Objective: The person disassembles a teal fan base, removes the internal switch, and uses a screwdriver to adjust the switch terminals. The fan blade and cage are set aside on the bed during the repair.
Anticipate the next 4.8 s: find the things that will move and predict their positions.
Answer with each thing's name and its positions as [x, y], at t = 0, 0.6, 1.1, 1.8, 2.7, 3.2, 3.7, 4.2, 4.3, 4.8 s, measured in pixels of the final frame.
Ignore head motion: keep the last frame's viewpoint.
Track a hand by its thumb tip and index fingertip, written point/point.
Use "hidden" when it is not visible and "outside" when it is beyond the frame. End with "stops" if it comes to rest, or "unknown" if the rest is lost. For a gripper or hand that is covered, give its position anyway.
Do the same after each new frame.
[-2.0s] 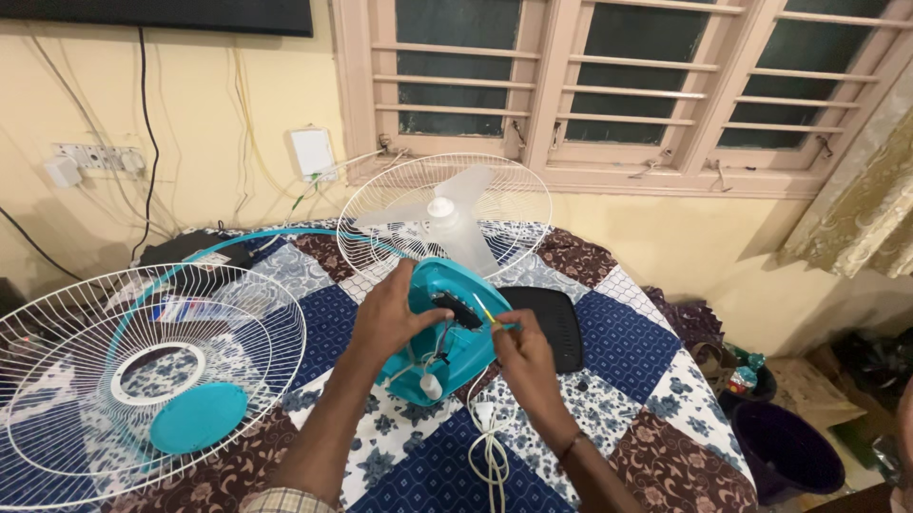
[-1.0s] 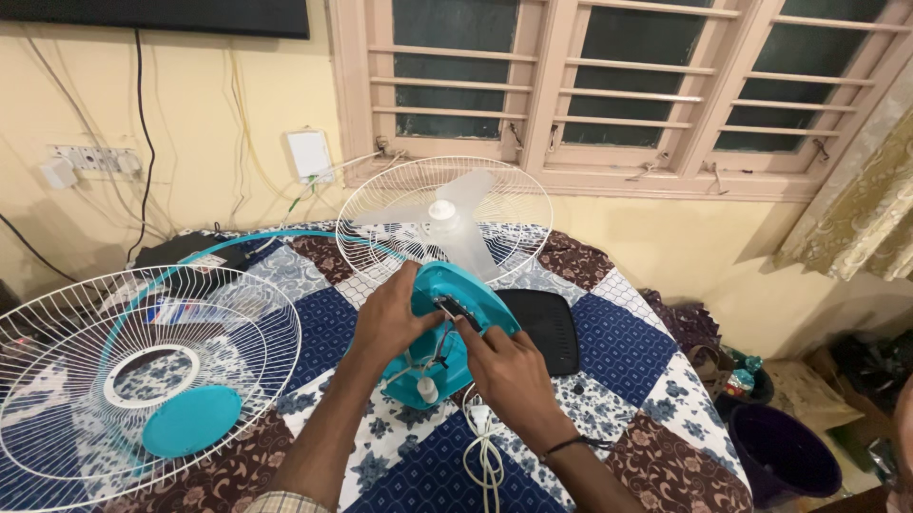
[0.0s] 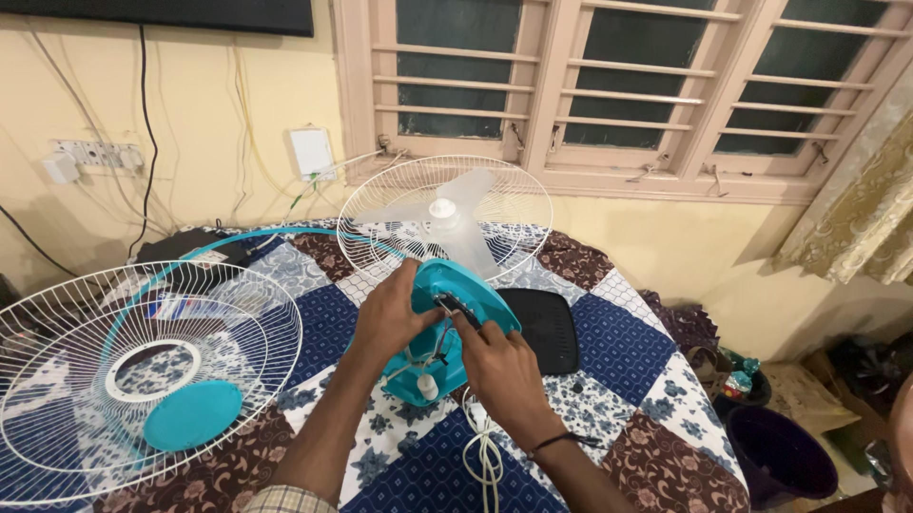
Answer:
yellow-handled screwdriver: [456, 318] [454, 319] [457, 334] [469, 320] [460, 315] [459, 314] [460, 314] [458, 321] [460, 324] [468, 344]
left hand: [445, 316]/[419, 276] [447, 315]/[422, 272] [442, 322]/[424, 274] [443, 323]/[430, 260] [441, 320]/[427, 261] [440, 320]/[425, 260] [445, 320]/[430, 261] [438, 318]/[422, 260] [438, 317]/[420, 261] [445, 310]/[429, 262]
right hand: [468, 343]/[458, 314] [460, 349]/[460, 313] [469, 333]/[445, 326] [479, 343]/[477, 319] [472, 339]/[467, 314] [470, 337]/[466, 311] [469, 336]/[467, 313] [466, 320]/[449, 328] [476, 328]/[457, 334] [476, 343]/[465, 346]

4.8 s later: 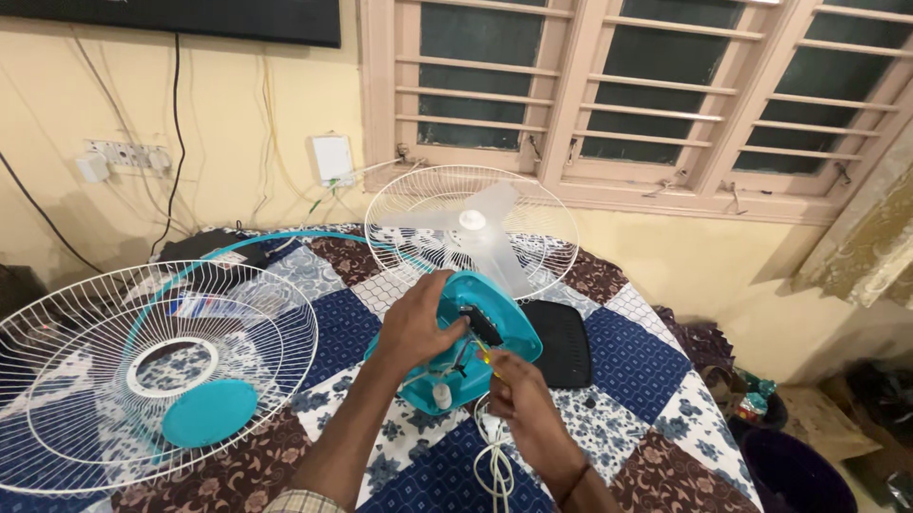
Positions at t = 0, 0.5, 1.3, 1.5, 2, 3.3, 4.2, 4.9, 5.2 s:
yellow-handled screwdriver: [486, 356] [490, 332] [480, 331] [481, 331] [483, 337] [476, 330] [474, 327] [470, 331] [467, 341]
right hand: [495, 356]/[484, 359] [494, 351]/[497, 336] [485, 357]/[486, 336] [490, 356]/[488, 332] [484, 345]/[491, 339] [513, 359]/[491, 325] [507, 355]/[487, 324] [472, 345]/[475, 331] [471, 349]/[468, 345]

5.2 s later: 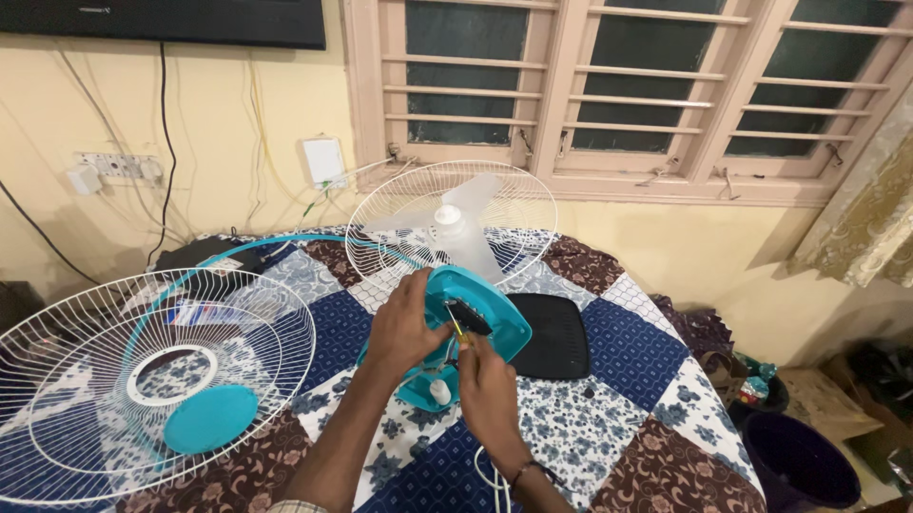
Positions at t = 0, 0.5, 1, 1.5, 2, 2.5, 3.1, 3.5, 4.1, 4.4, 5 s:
yellow-handled screwdriver: [462, 338] [463, 341] [493, 329] [491, 323] [481, 326] [478, 323] [478, 326] [481, 334] [490, 348] [517, 328] [483, 323]
left hand: [454, 326]/[429, 268] [448, 321]/[423, 269] [461, 324]/[431, 270] [467, 321]/[438, 271] [472, 327]/[441, 273] [471, 325]/[442, 271] [473, 326]/[444, 271] stops
right hand: [466, 345]/[463, 341] [476, 343]/[453, 347] [499, 330]/[490, 320] [506, 344]/[497, 315] [501, 353]/[493, 324] [498, 352]/[488, 322] [488, 345]/[489, 322] [486, 342]/[487, 330] [502, 349]/[479, 349] [520, 334]/[520, 315] [500, 346]/[492, 321]

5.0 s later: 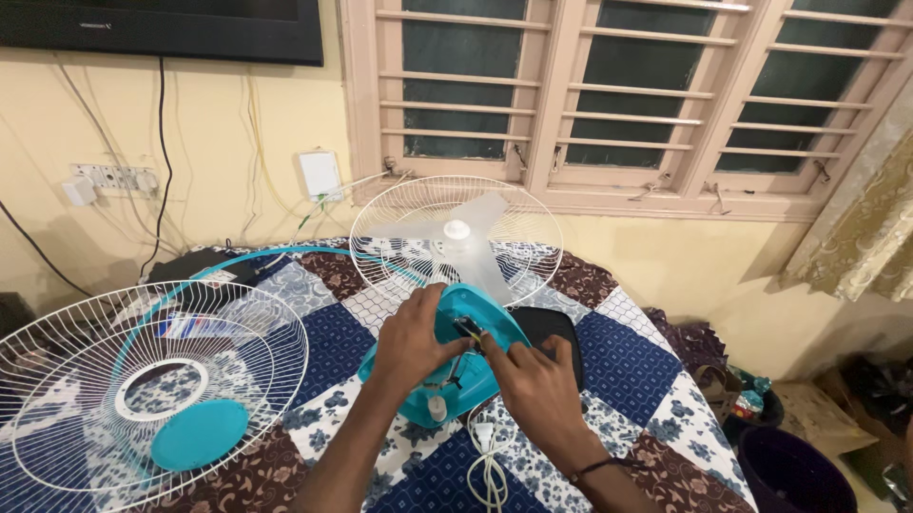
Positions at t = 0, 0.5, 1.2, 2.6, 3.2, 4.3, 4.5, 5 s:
yellow-handled screwdriver: [478, 338] [475, 338] [481, 349] [475, 341] [470, 341] [482, 361] [495, 350] [477, 345]
right hand: [495, 361]/[487, 335] [487, 358]/[484, 332] [491, 351]/[485, 351] [488, 364]/[484, 338] [476, 354]/[480, 338] [498, 363]/[473, 364] [500, 356]/[498, 343] [487, 370]/[486, 342]

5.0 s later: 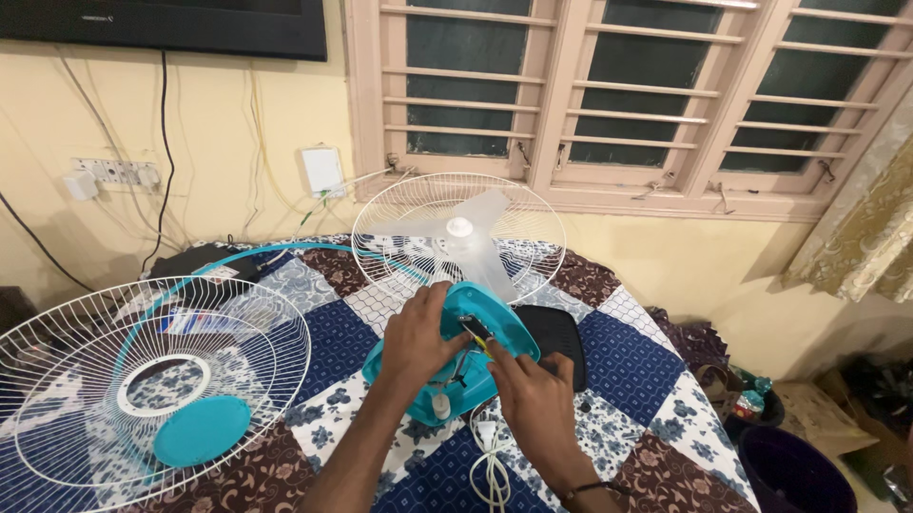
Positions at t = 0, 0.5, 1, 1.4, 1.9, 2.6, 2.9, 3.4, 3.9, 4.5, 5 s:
yellow-handled screwdriver: [482, 343] [482, 342] [476, 344] [474, 349] [475, 367] [468, 342] [463, 337] [469, 339] [472, 341] [470, 340] [476, 355]
right hand: [492, 368]/[491, 340] [492, 362]/[492, 339] [480, 357]/[485, 344] [480, 348]/[475, 346] [488, 363]/[463, 366] [477, 375]/[474, 340] [476, 368]/[471, 336] [479, 371]/[476, 337] [480, 372]/[478, 340] [478, 367]/[479, 342] [483, 363]/[468, 353]

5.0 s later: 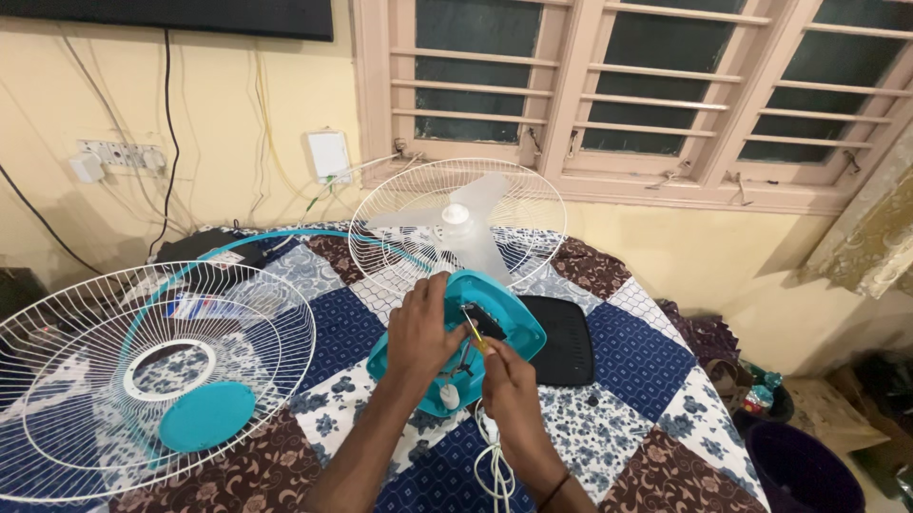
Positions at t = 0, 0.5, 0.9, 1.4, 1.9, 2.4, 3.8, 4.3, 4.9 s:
yellow-handled screwdriver: [482, 345] [497, 346] [502, 334] [483, 330] [485, 329] [485, 332] [483, 338] [481, 354] [494, 348]
right hand: [489, 354]/[475, 343] [511, 351]/[485, 349] [509, 357]/[507, 322] [496, 361]/[490, 327] [496, 359]/[492, 325] [499, 362]/[495, 329] [491, 348]/[471, 343] [496, 350]/[467, 350] [488, 359]/[494, 343]

